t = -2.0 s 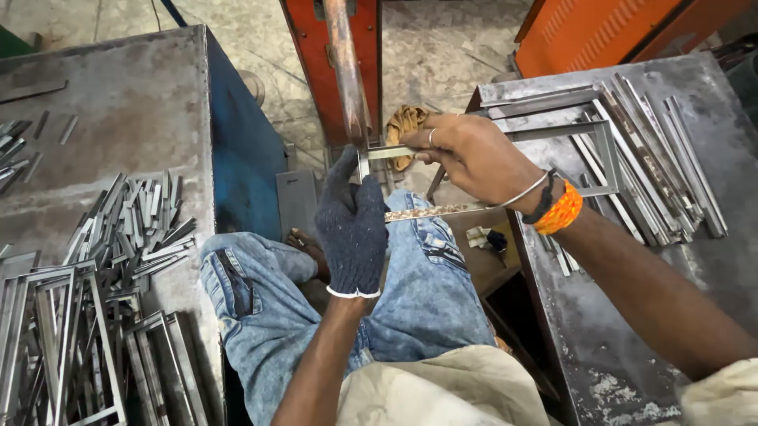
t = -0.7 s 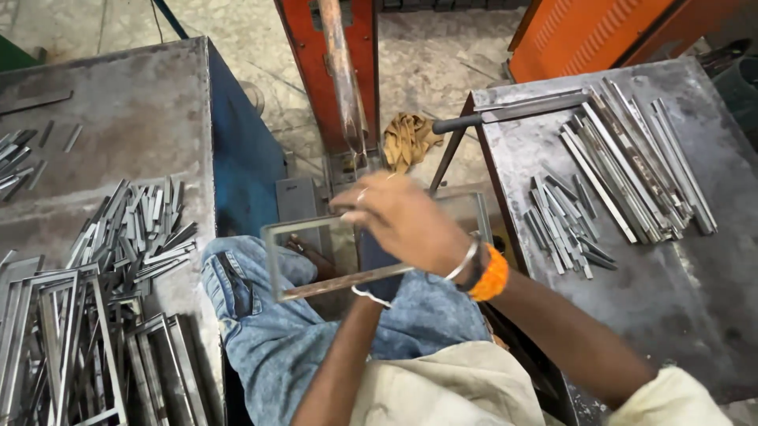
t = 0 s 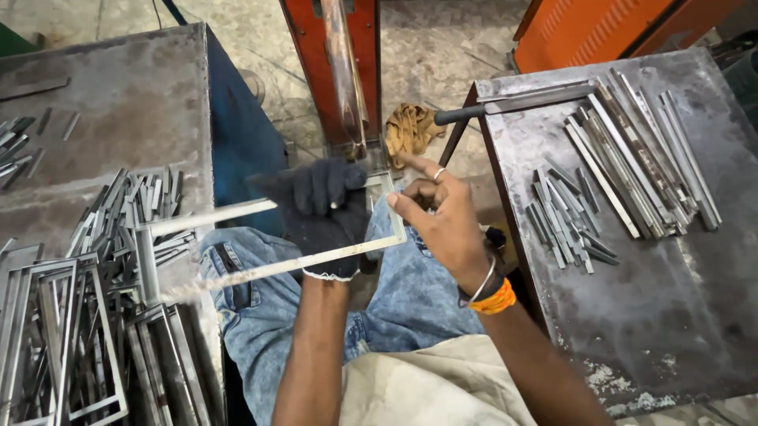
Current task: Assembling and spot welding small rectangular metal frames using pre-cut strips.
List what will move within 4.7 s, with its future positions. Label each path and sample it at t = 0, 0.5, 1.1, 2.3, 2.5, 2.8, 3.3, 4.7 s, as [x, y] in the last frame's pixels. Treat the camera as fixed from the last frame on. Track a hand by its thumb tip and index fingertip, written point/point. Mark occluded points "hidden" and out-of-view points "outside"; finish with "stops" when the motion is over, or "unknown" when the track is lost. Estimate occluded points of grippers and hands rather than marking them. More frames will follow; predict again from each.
rectangular metal frame with a rusty side: [270, 238] [245, 228] [240, 218] [230, 227] [132, 272] [166, 322] [150, 398] [169, 348]
left hand: [256, 177]/[303, 209] [242, 169]/[282, 206] [240, 158]/[276, 202] [228, 168]/[273, 214] [219, 189]/[251, 223] [168, 311]/[154, 315] [166, 373]/[154, 376] [349, 190]/[339, 172]
right hand: [390, 200]/[397, 159] [363, 192]/[369, 165] [364, 184]/[368, 160] [358, 185]/[386, 149] [340, 212]/[360, 197] [317, 267]/[323, 255] [302, 280]/[306, 269] [464, 190]/[468, 180]

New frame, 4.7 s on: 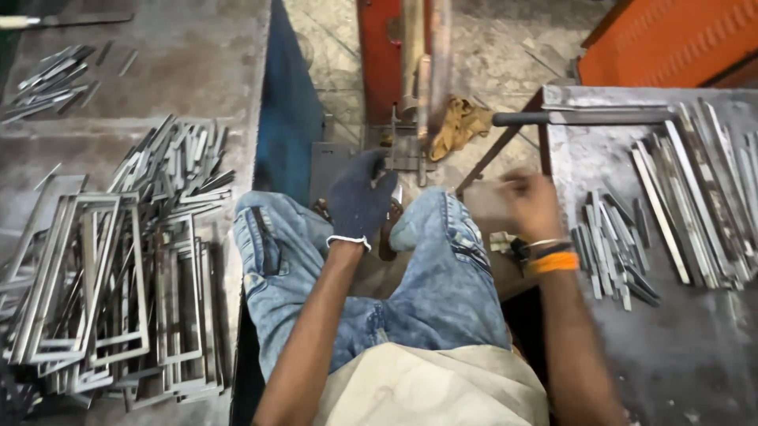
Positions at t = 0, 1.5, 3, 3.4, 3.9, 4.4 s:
long metal strip built into a rectangular frame: hidden [540, 154] [286, 184] [281, 173] [277, 170] [284, 168]
short metal strip: hidden [592, 185] [412, 166] stops
left hand: [388, 172]/[380, 152] [539, 162]/[537, 169] [353, 166]/[348, 155] [348, 157]/[341, 148] [351, 155]/[346, 144] [354, 154]/[349, 142]
right hand: [502, 189]/[507, 180] [588, 178]/[596, 178] [406, 167]/[412, 143] [404, 154]/[409, 138] stops

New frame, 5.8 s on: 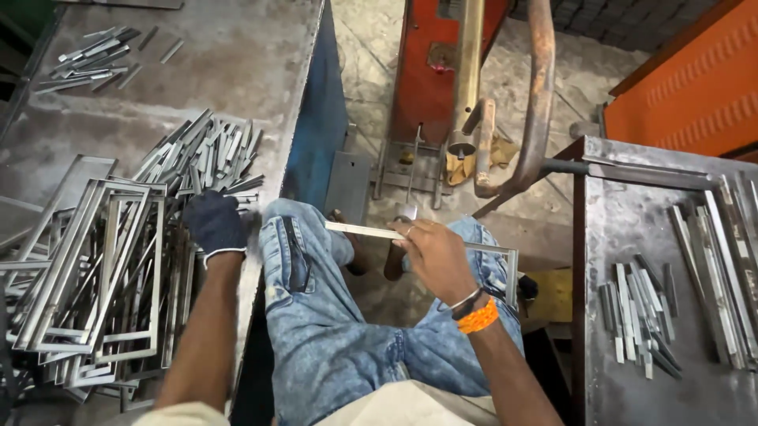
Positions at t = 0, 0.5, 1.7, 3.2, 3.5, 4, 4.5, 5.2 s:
long metal strip built into a rectangular frame: [420, 240] [420, 236] [630, 252] [635, 229] [590, 244] [490, 243] [487, 262] [486, 265]
short metal strip: [512, 277] [513, 275] [754, 353] outside [695, 304] [604, 295] [539, 347] [538, 351]
short metal strip: hidden hidden [501, 212] [505, 211] [495, 214] [422, 163] [446, 159] [480, 155]
left hand: [247, 218]/[229, 212] [233, 205]/[232, 209] [505, 222]/[479, 174] [513, 210]/[470, 157] [482, 259]/[504, 274] [494, 226]/[510, 236] [488, 223]/[492, 215] [488, 228]/[488, 222]
right hand: [399, 242]/[391, 224] [400, 241]/[393, 224] [582, 237]/[591, 216] [586, 222]/[596, 210] [558, 241]/[559, 232] [511, 304]/[503, 304] [681, 263]/[730, 258] [679, 262]/[722, 243]

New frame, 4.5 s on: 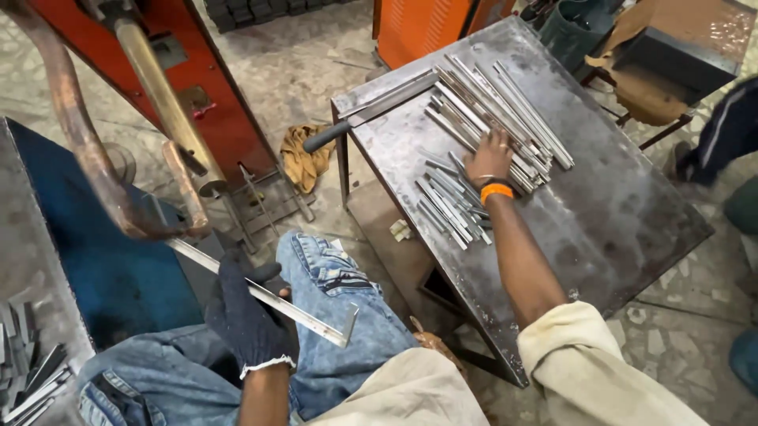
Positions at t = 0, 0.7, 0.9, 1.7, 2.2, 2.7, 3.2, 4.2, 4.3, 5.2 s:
long metal strip built into a rectangular frame: [258, 292] [265, 292] [255, 295] [247, 296] [242, 300] [229, 309] [183, 383] [224, 384] [222, 384] [297, 201]
short metal strip: [351, 324] [357, 325] [353, 321] [352, 324] [349, 328] [343, 334] outside hidden hidden hidden
short metal strip: [144, 241] [176, 214] [155, 222] [144, 220] [137, 224] [117, 238] [98, 258] hidden hidden hidden
long metal strip: hidden hidden hidden hidden hidden [468, 128] [313, 291] [263, 352] [262, 351] hidden
left hand: [226, 264]/[237, 250] [236, 266]/[245, 255] [228, 269]/[233, 260] [218, 272]/[224, 262] [210, 274]/[220, 263] [195, 287]/[203, 272] [159, 351]/[112, 317] [165, 369]/[145, 331] [164, 370]/[141, 333] [300, 329]/[252, 292]
right hand: [464, 154]/[486, 129] [467, 152]/[479, 120] [474, 148]/[489, 108] [460, 152]/[461, 150] [456, 150]/[463, 148] [454, 140]/[461, 127] [295, 272]/[286, 228] [236, 327]/[223, 280] [236, 326]/[223, 279] [269, 220]/[226, 181]

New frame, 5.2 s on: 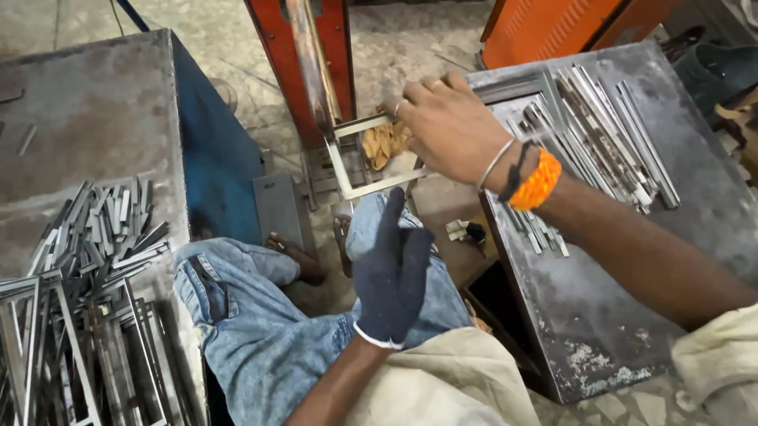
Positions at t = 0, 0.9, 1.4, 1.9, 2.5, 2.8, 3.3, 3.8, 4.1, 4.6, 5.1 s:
long metal strip built into a rectangular frame: [444, 133] [443, 134] [446, 136] [443, 135] [431, 151] [371, 213] [257, 214] [234, 194] [219, 184] [202, 166] [206, 163]
left hand: [420, 239]/[388, 195] [344, 154]/[329, 136] [348, 155]/[334, 137] [346, 155]/[331, 136] [343, 161]/[320, 135] [335, 194]/[347, 192] [304, 176]/[324, 167] [208, 166]/[253, 210] [202, 152]/[245, 201] [203, 125]/[243, 180] [207, 124]/[243, 174]
right hand: [412, 143]/[392, 96] [411, 133]/[368, 118] [421, 132]/[372, 121] [418, 133]/[373, 120] [403, 144]/[371, 128] [344, 195]/[311, 183] [379, 196]/[385, 159] [353, 175]/[359, 143] [351, 171]/[352, 152] [347, 156]/[351, 139] [346, 151]/[351, 136]

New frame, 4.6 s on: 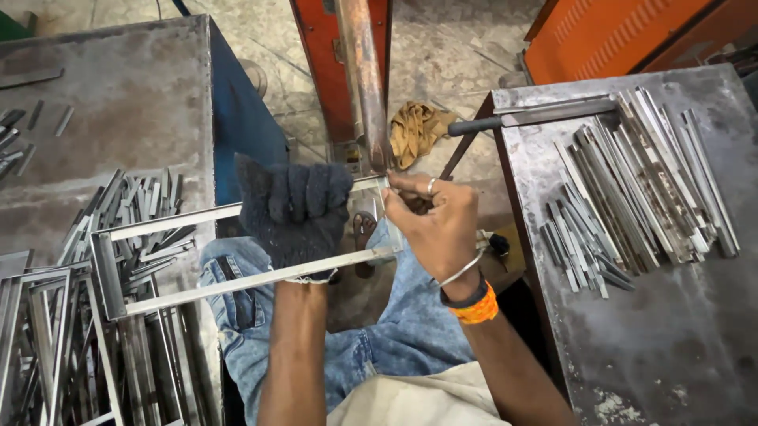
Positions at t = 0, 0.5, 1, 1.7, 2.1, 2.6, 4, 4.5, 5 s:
long metal strip built into a rectangular frame: [246, 246] [250, 237] [261, 245] [170, 328] [152, 371] [155, 368] [153, 369] [153, 369] hidden
bunch of short metal strips: hidden hidden hidden hidden hidden hidden [152, 214] [128, 221] [214, 207]
left hand: [237, 160]/[276, 218] [241, 156]/[275, 210] [244, 157]/[280, 210] [175, 306]/[169, 320] [164, 361]/[147, 360] [203, 351]/[181, 353] [189, 222]/[184, 224] [146, 219]/[133, 224] [193, 198]/[188, 198]
right hand: [386, 194]/[391, 175] [385, 187]/[390, 171] [389, 191]/[398, 174] [336, 265]/[339, 260] [336, 266]/[338, 260] [331, 269]/[332, 263] [347, 260]/[349, 255] [355, 262]/[356, 254] [447, 213]/[449, 207]

